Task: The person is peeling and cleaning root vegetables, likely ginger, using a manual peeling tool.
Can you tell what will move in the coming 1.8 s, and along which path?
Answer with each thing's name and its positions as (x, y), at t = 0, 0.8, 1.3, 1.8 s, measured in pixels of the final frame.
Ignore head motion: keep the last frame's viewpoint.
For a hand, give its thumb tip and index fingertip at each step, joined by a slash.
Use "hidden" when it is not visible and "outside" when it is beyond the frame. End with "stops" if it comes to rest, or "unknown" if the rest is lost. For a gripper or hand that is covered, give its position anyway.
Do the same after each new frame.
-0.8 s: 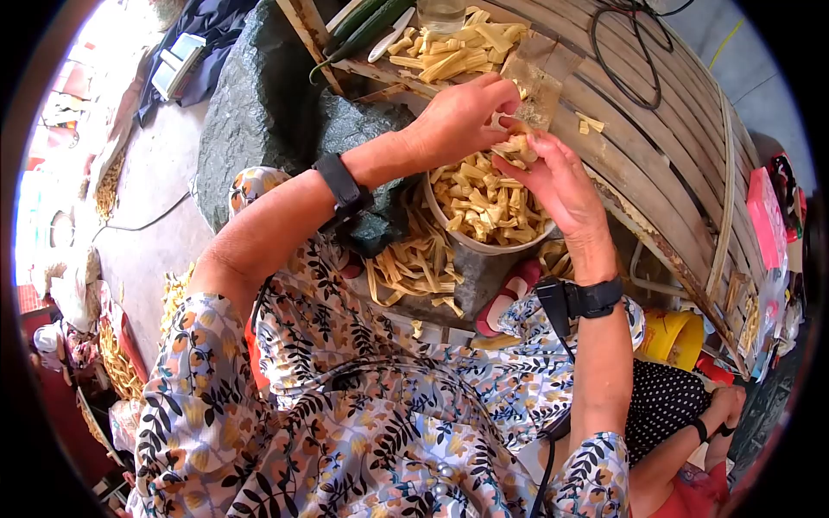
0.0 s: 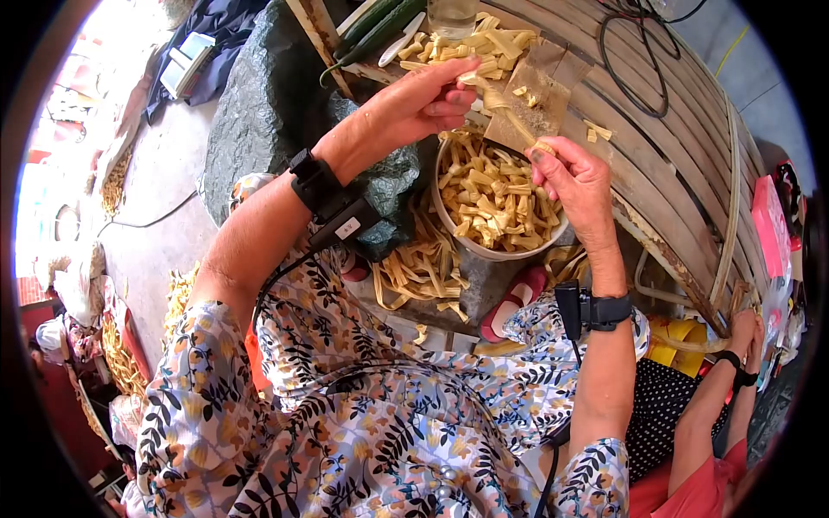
pale yellow pliable strip: (506, 114) (498, 117) (493, 129) (479, 107)
left hand: (473, 56)/(460, 87) (496, 118)/(487, 131) (486, 115)/(474, 126) (481, 111)/(480, 146)
right hand: (535, 153)/(529, 151) (521, 167)/(519, 174) (509, 165)/(524, 172) (505, 167)/(511, 161)

